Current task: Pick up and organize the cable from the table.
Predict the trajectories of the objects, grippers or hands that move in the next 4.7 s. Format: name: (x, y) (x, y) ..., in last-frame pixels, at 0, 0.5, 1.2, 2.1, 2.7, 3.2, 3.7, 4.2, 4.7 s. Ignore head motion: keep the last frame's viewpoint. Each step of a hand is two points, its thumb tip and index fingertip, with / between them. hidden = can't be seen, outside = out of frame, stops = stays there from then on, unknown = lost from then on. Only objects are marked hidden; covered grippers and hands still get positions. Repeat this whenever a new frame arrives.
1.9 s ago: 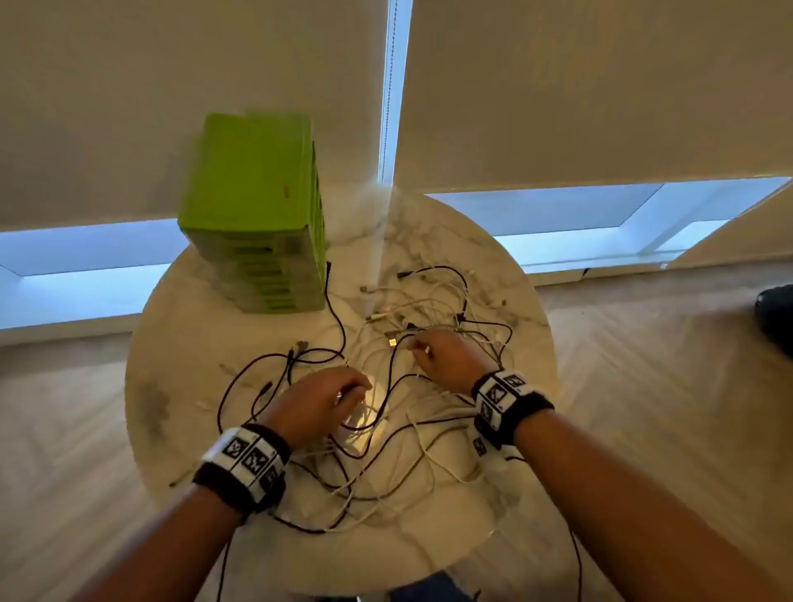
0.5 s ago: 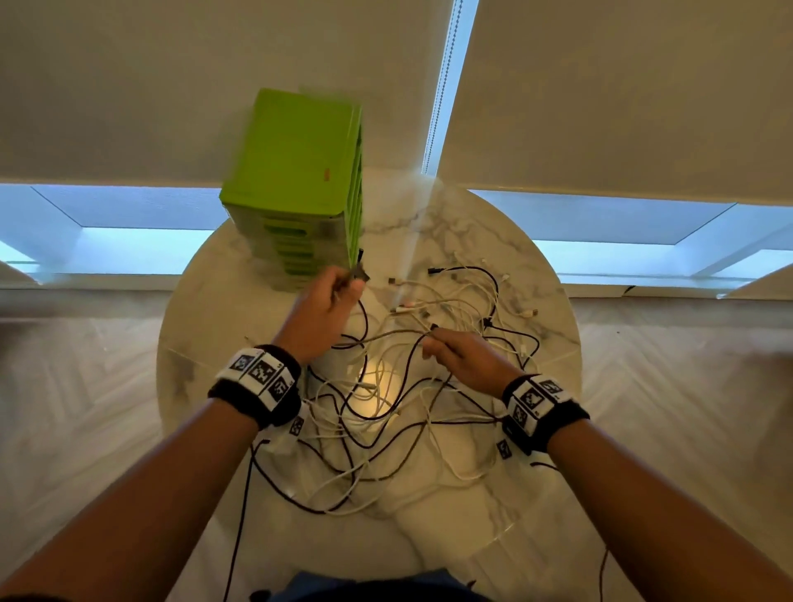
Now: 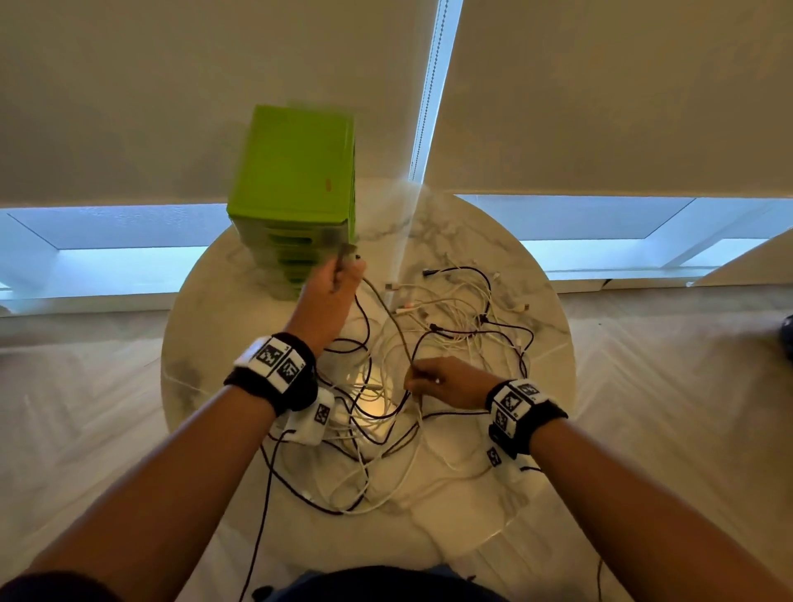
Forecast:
gray cable with angled plug: (396, 325) (401, 336) (398, 332) (402, 334) (393, 329) (407, 329) (478, 348) (512, 473) (525, 449)
left hand: (358, 260)/(365, 276) (394, 320)/(389, 309) (357, 261)/(342, 259) (387, 322)/(381, 333) (348, 335)/(337, 344) (366, 338)/(374, 337) (456, 338)/(457, 334) (527, 398)/(516, 397) (513, 383)/(504, 383)
right hand: (411, 382)/(412, 389) (410, 345)/(406, 347) (411, 395)/(410, 379) (400, 363)/(406, 368) (417, 369)/(417, 371) (442, 361)/(434, 357) (479, 387)/(473, 354) (555, 533)/(552, 508) (527, 512)/(526, 518)

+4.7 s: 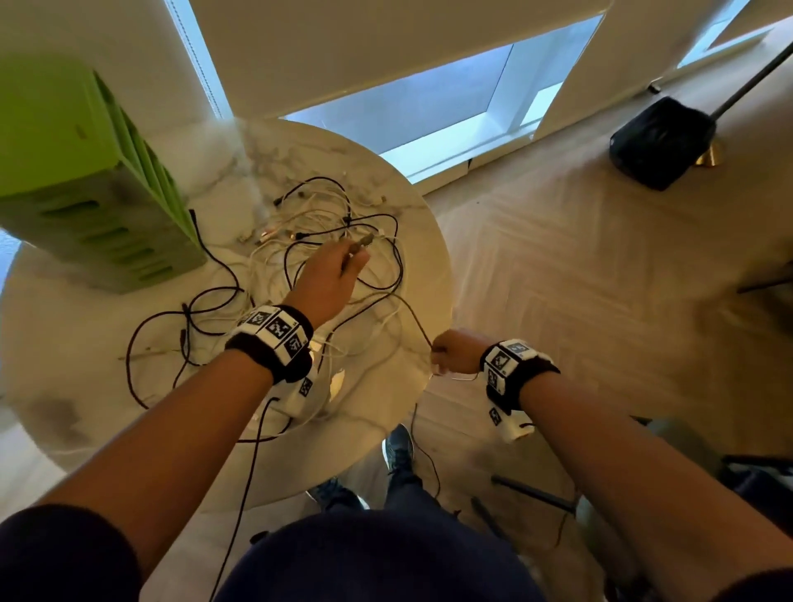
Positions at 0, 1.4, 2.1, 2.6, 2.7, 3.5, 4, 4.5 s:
gray cable with angled plug: (406, 307) (363, 260) (374, 241) (379, 233) (377, 233) (356, 233) (328, 222) (334, 245)
white USB cable: hidden hidden hidden (321, 147) (311, 167) (269, 196) (286, 206) (283, 202)
left hand: (365, 253)/(362, 259) (270, 171)/(284, 174) (306, 187)/(304, 183) (309, 162)/(307, 175) (310, 173)/(303, 168) (237, 166)/(246, 177) (194, 131)/(222, 146) (272, 180)/(279, 202)
right hand: (433, 357)/(435, 362) (377, 251)/(360, 250) (360, 190)/(358, 188) (319, 151)/(321, 136) (319, 160)/(323, 148) (284, 196)/(291, 211) (314, 213)/(331, 223) (289, 183)/(292, 197)

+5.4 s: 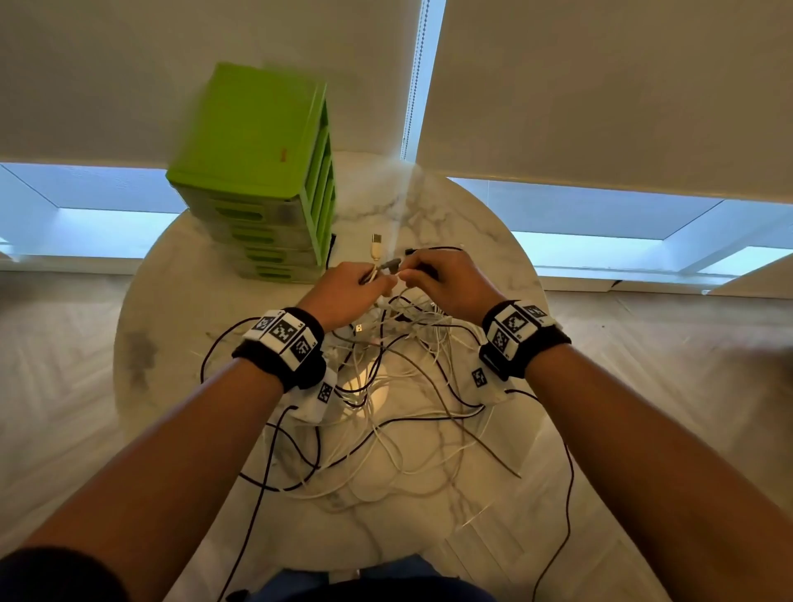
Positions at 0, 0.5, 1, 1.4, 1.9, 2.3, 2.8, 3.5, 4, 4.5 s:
gray cable with angled plug: (419, 369) (427, 356) (401, 388) (404, 379) (371, 398) (366, 409) (376, 374) (378, 426) (426, 475) (457, 487)
white USB cable: (392, 288) (378, 281) (387, 277) (371, 268) (367, 275) (356, 295) (351, 298) (413, 335) (446, 411) (566, 446)
left hand: (394, 272)/(387, 296) (351, 221)/(357, 236) (376, 268)/(362, 287) (341, 216)/(326, 233) (352, 268)/(331, 272) (364, 276)/(358, 279) (309, 209)/(322, 225) (378, 265)/(391, 275) (512, 366)/(520, 372) (524, 379)/(519, 390)
right hand: (404, 271)/(403, 276) (398, 301)/(396, 304) (396, 283)/(398, 286) (388, 329)/(385, 328) (369, 288)/(368, 295) (355, 307)/(358, 315) (370, 325)/(363, 325) (447, 343)/(450, 350) (443, 427)/(442, 427) (543, 523)/(548, 531)

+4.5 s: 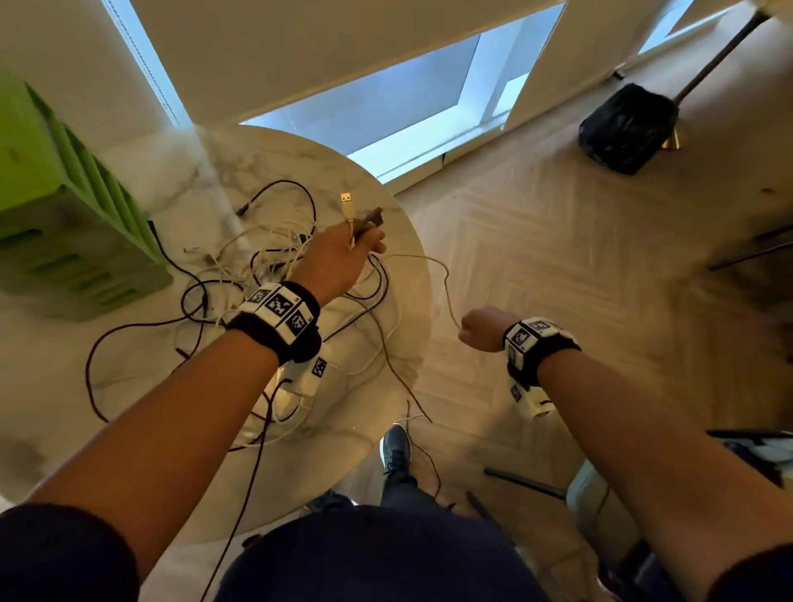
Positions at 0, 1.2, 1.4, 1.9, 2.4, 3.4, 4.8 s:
gray cable with angled plug: (382, 338) (429, 321) (416, 316) (415, 336) (309, 294) (272, 327) (320, 345)
white USB cable: (440, 263) (399, 290) (415, 272) (343, 297) (311, 284) (255, 315) (301, 335)
left hand: (376, 226)/(381, 240) (369, 205)/(383, 229) (334, 199)/(345, 227) (337, 199)/(350, 231) (265, 236)/(261, 241) (175, 228)/(202, 244) (203, 226)/(222, 240)
right hand: (462, 331)/(470, 335) (398, 290)/(398, 295) (429, 273)/(433, 279) (336, 315)/(333, 299) (320, 307)/(324, 313) (269, 347)/(278, 348) (238, 257)/(240, 258)

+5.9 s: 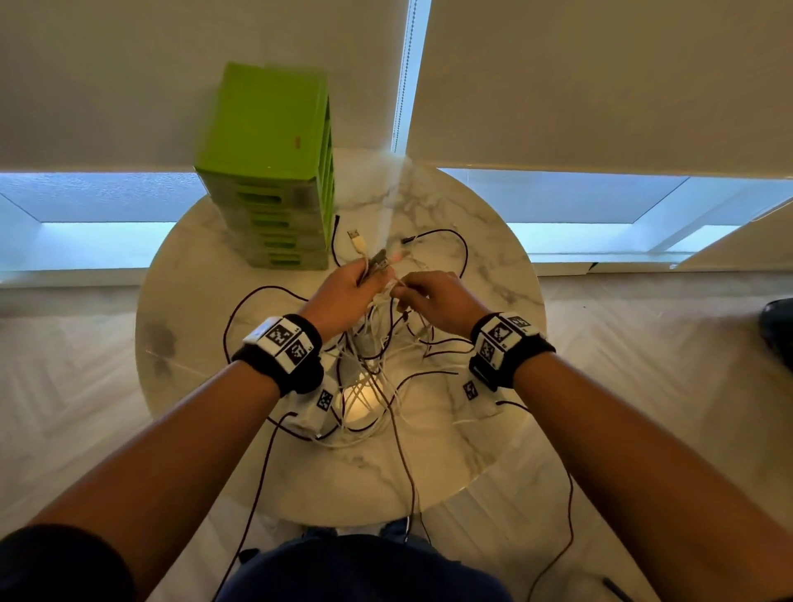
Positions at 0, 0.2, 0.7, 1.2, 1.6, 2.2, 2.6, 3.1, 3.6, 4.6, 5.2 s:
gray cable with angled plug: (388, 403) (387, 389) (374, 401) (391, 389) (369, 411) (378, 410) (444, 422) (482, 461) (504, 470) (504, 444) (503, 427)
white USB cable: (375, 385) (374, 365) (383, 391) (380, 377) (358, 389) (369, 386) (438, 398) (481, 441) (497, 456) (498, 426) (491, 412)
pale pink USB cable: (399, 283) (388, 282) (407, 263) (393, 288) (404, 263) (425, 272) (519, 322) (523, 441) (524, 416) (526, 405) (518, 387)
left hand: (391, 262)/(399, 261) (351, 221)/(362, 212) (392, 255)/(386, 266) (350, 222)/(375, 231) (370, 252)/(369, 256) (393, 243)/(395, 251) (481, 282)/(466, 269) (524, 331)/(507, 326) (546, 359)/(548, 360) (536, 321)/(529, 330) (512, 304)/(509, 308)
right hand: (397, 286)/(400, 302) (403, 330)/(405, 337) (405, 279)/(407, 291) (407, 332)/(410, 340) (411, 274)/(415, 288) (427, 285)/(426, 296) (495, 363)/(507, 314) (532, 455)/(527, 486) (523, 427)/(511, 439) (524, 413)/(533, 428) (511, 401)/(533, 349)

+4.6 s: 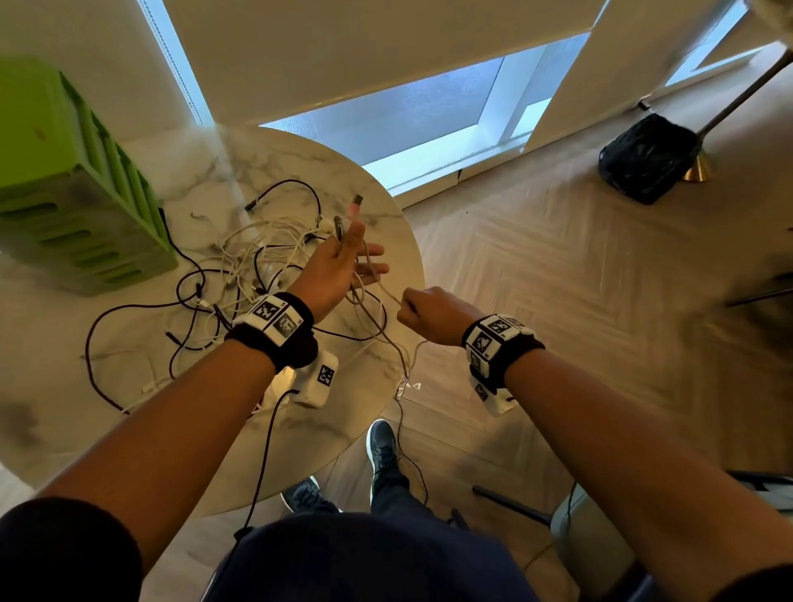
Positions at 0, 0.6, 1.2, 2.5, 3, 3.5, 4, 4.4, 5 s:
gray cable with angled plug: (387, 338) (382, 326) (332, 291) (315, 241) (282, 283) (313, 320) (321, 327) (317, 310) (297, 312)
white USB cable: (375, 325) (367, 318) (327, 293) (307, 243) (278, 285) (328, 322) (332, 314) (329, 299) (304, 312)
pale pink USB cable: (394, 298) (381, 286) (331, 287) (317, 237) (279, 279) (327, 313) (345, 315) (344, 302) (311, 313)
black USB cable: (365, 338) (365, 338) (365, 338) (365, 338) (365, 338) (365, 338) (373, 303) (366, 295) (312, 341)
left hand: (359, 219)/(370, 233) (338, 214)/(346, 221) (311, 210)/(327, 228) (294, 226)/(254, 215) (232, 225)/(256, 246) (219, 222)/(218, 236) (253, 236)/(251, 248) (261, 229)/(260, 234) (162, 202)/(187, 227)
right hand: (399, 307)/(412, 316) (381, 301)/(387, 250) (321, 299)/(335, 313) (313, 248)/(321, 263) (285, 290)/(298, 307) (308, 278)/(298, 283) (323, 247)/(333, 255) (287, 235)/(285, 236) (279, 295)/(277, 303)

